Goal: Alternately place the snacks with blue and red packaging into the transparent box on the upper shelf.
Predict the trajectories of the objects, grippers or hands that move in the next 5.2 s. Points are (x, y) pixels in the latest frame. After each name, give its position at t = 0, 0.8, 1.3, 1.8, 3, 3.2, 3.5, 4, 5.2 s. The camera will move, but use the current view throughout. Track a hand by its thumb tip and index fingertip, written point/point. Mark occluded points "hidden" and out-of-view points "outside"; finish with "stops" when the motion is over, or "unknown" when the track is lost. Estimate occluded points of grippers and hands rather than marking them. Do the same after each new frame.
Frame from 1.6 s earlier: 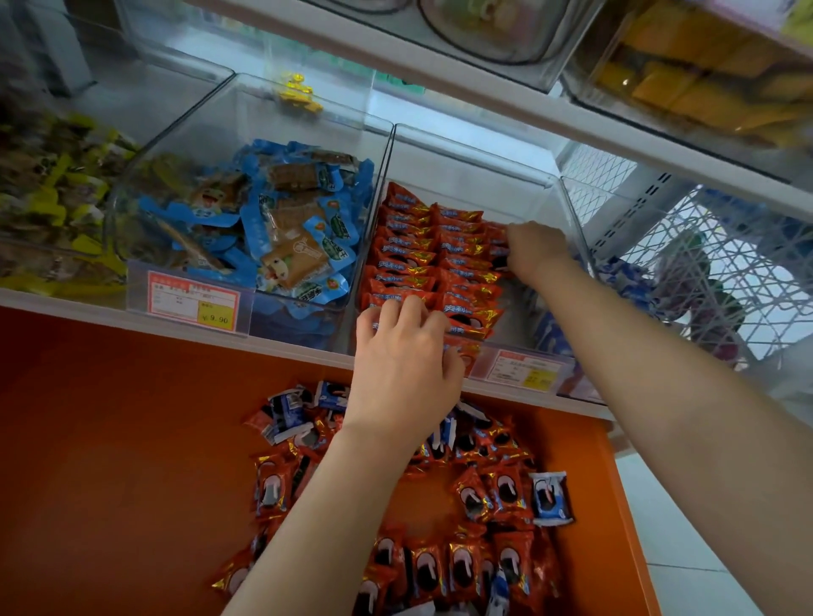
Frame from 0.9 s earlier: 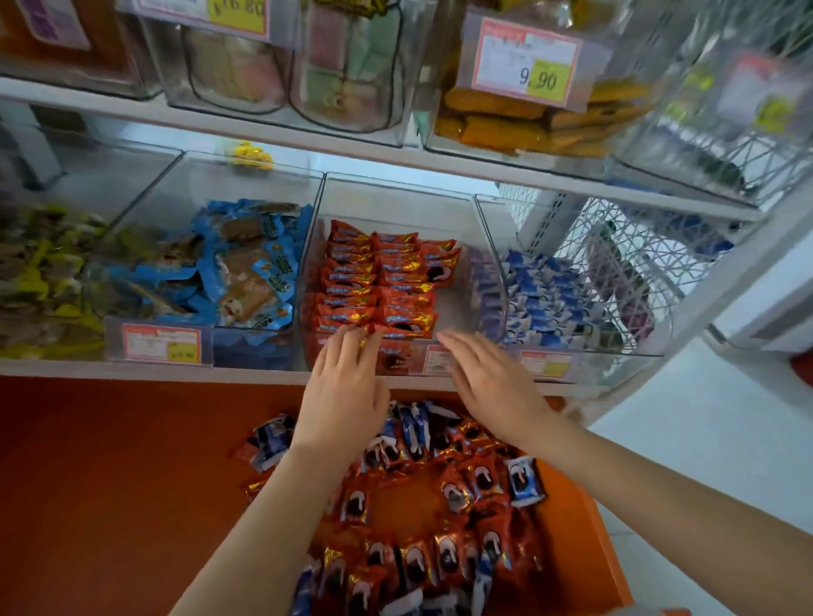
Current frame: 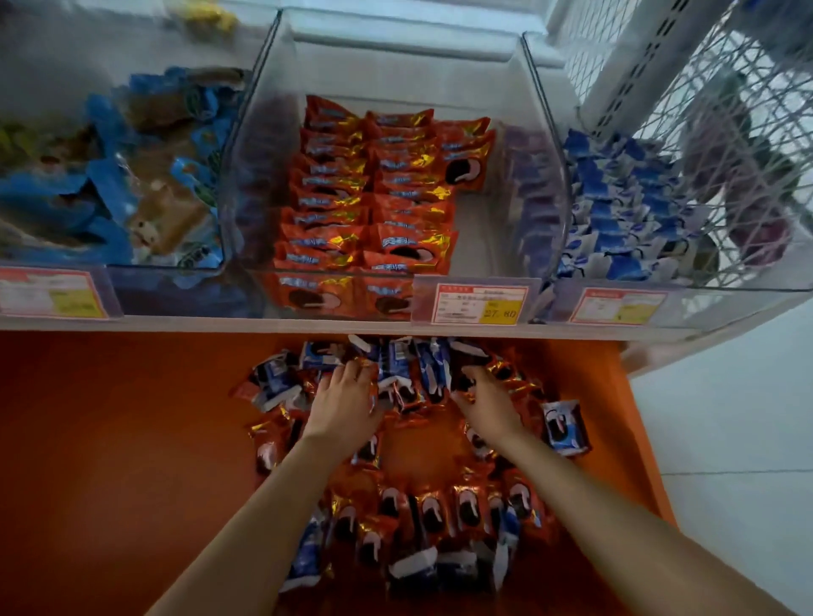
blue and white Oreo packet: (434, 368) (434, 368) (434, 366) (453, 378) (526, 477) (533, 483) (505, 429) (509, 379) (548, 375)
blue and white Oreo packet: (398, 361) (398, 361) (399, 367) (403, 380) (450, 402) (453, 392) (382, 357) (363, 341) (433, 349)
left hand: (385, 392)/(373, 355) (409, 376)/(383, 368) (396, 383)/(385, 383) (398, 398)/(390, 393) (483, 426)/(435, 385) (486, 417)/(428, 357) (413, 383)/(354, 329) (391, 360)/(397, 337) (463, 357)/(465, 361)
right hand: (452, 391)/(462, 367) (448, 377)/(451, 375) (444, 373)/(453, 371) (462, 384)/(471, 367) (499, 425)/(472, 412) (492, 410)/(473, 425) (517, 370)/(485, 372) (511, 336)/(484, 316) (493, 382)/(494, 327)

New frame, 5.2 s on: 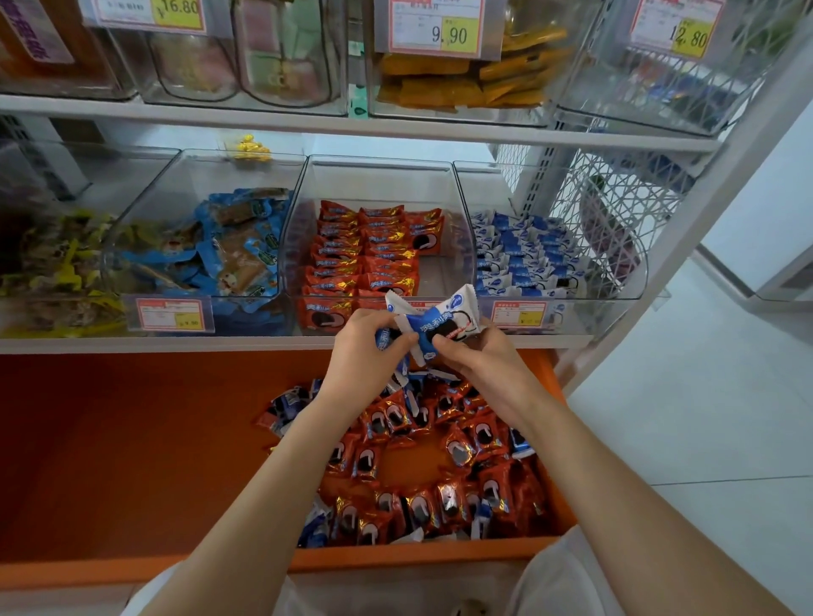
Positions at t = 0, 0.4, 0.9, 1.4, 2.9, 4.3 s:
blue and white Oreo packet: (445, 321) (458, 351) (534, 293) (586, 269) (569, 281) (577, 274)
blue and white Oreo packet: (398, 330) (413, 331) (450, 304) (465, 304) (466, 309) (514, 335)
left hand: (412, 330)/(413, 332) (422, 336)/(424, 332) (456, 315)/(443, 269) (470, 310)/(461, 279) (473, 315)/(466, 288) (484, 315)/(493, 321)
right hand: (428, 340)/(432, 319) (437, 362)/(442, 325) (528, 300)/(542, 282) (595, 276)/(594, 254) (572, 285)/(581, 283) (510, 355)/(512, 331)

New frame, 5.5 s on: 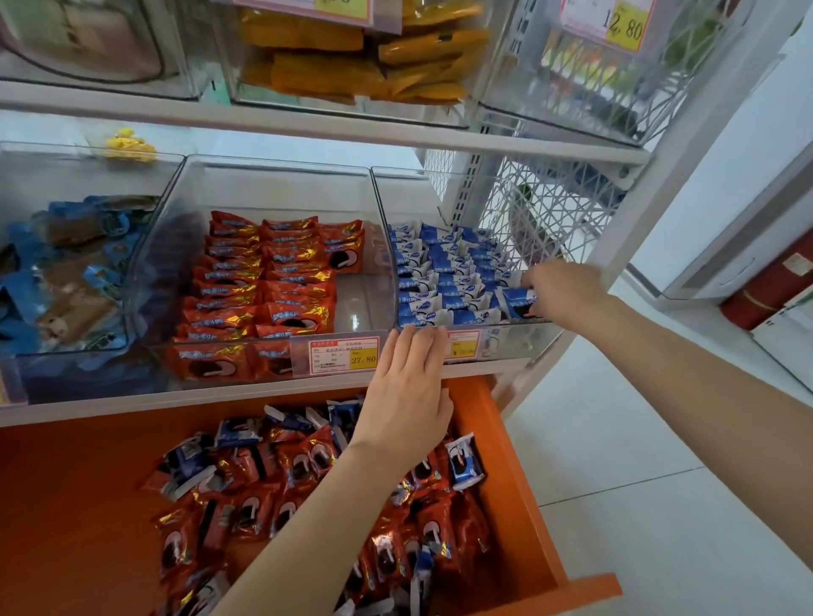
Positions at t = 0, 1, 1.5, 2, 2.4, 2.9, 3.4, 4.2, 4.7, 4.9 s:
red Oreo packet: (421, 467) (421, 467) (421, 467) (421, 467) (421, 467) (421, 467) (407, 486) (402, 480) (404, 479) (399, 468)
red Oreo packet: hidden hidden hidden hidden hidden (294, 501) (294, 501) (289, 526) (277, 534) (279, 513)
left hand: (440, 393)/(437, 335) (437, 394)/(426, 335) (444, 377)/(438, 315) (416, 435)/(430, 389) (288, 510)/(308, 467) (287, 506)/(290, 468) (293, 521)/(286, 491) (294, 556)/(300, 508) (287, 567)/(293, 529) (288, 541)/(292, 508)
right hand: (545, 297)/(528, 286) (525, 311)/(518, 309) (518, 309)/(525, 317) (491, 456)/(473, 404) (429, 451)/(426, 417) (410, 473)/(435, 436) (398, 491)/(415, 475) (392, 486)/(405, 461) (393, 486)/(406, 461) (387, 477)/(400, 451)

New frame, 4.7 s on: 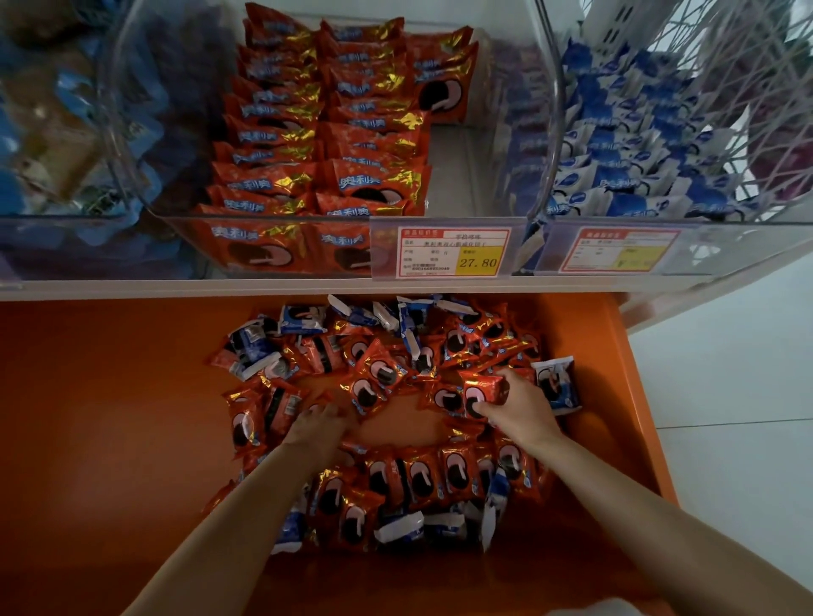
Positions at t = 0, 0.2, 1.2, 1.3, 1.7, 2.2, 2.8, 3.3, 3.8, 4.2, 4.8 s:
red Oreo packet: (483, 394) (481, 385) (529, 369) (535, 357) (485, 160) (436, 60) (428, 79) (431, 84) (443, 89) stops
red Oreo packet: (346, 439) (348, 424) (400, 343) (368, 296) (189, 131) (115, 75) (186, 77) (182, 88) (259, 140) (359, 147) (447, 86)
left hand: (354, 458)/(359, 421) (355, 439)/(358, 404) (420, 327)/(387, 275) (402, 281)/(359, 212) (247, 124)/(180, 83) (194, 70)/(77, 15) (207, 63)/(130, 21) (193, 66)/(121, 31) (237, 114)/(195, 74) (296, 163)/(271, 108) (343, 223)/(342, 222)
right hand: (471, 401)/(487, 374) (467, 394)/(483, 365) (518, 391)/(545, 349) (516, 383)/(553, 336) (445, 193)/(490, 122) (459, 55)/(456, 13) (427, 100)/(426, 69) (422, 94)/(428, 59) (290, 87)/(263, 83) (342, 158)/(348, 117) (453, 81)/(456, 49)

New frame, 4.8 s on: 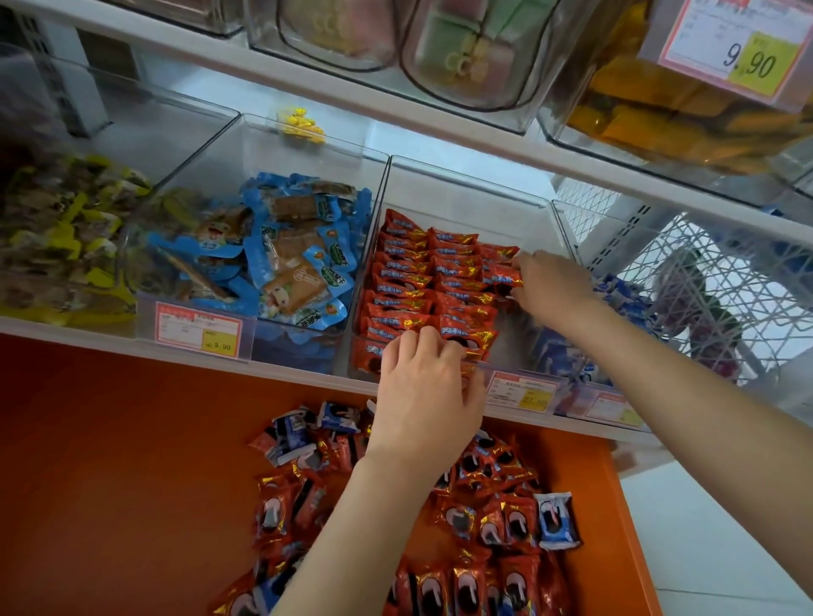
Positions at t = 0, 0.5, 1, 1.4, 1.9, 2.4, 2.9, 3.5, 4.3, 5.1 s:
red Oreo packet: (503, 278) (500, 285) (498, 284) (502, 299) stops
red Oreo packet: (467, 589) (467, 589) (467, 589) (467, 589) (467, 589) (467, 589) (467, 589) (468, 596) (476, 564) (471, 540)
red Oreo packet: (390, 587) (390, 587) (390, 587) (390, 587) (390, 587) (390, 587) (390, 587) (397, 598) (395, 592) (387, 557)
left hand: (478, 366)/(459, 360) (473, 358)/(457, 363) (476, 359)/(459, 361) (478, 365)/(461, 354) (457, 407)/(458, 353) (399, 517)/(403, 479) (411, 571)/(412, 532) (402, 584)/(410, 548) (401, 571)/(390, 561) (398, 554)/(391, 535)
right hand: (516, 283)/(518, 266) (499, 302)/(506, 275) (510, 290)/(506, 273) (505, 305)/(504, 286) (520, 428)/(519, 367) (479, 500)/(462, 469) (462, 574)/(453, 537) (461, 589)/(452, 556) (466, 560)/(461, 529) (459, 541)/(460, 510)

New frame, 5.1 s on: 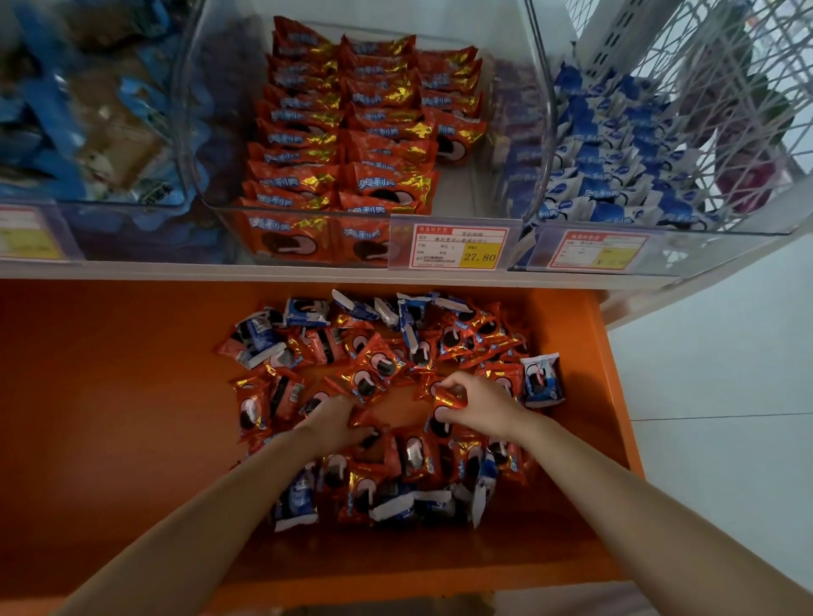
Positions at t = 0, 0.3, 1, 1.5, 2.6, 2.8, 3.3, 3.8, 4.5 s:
red Oreo packet: (445, 409) (411, 370) (460, 275) (455, 91) (439, 142) (434, 143) (413, 133) (354, 105) (354, 105)
red Oreo packet: (367, 432) (363, 392) (323, 298) (223, 157) (188, 152) (214, 159) (302, 214) (340, 181) (461, 99)
left hand: (374, 429)/(369, 413) (376, 394)/(372, 375) (330, 296)/(315, 274) (261, 162)/(223, 131) (231, 158)/(195, 133) (252, 167)/(217, 139) (301, 178)/(275, 141) (350, 201)/(316, 171) (382, 243)/(352, 162)
right hand: (432, 412)/(436, 383) (411, 366)/(428, 339) (450, 289)/(461, 232) (468, 107)/(482, 49) (455, 139)/(446, 123) (435, 159)/(436, 128) (351, 111)/(326, 116) (358, 214)/(367, 171) (461, 122)/(480, 61)

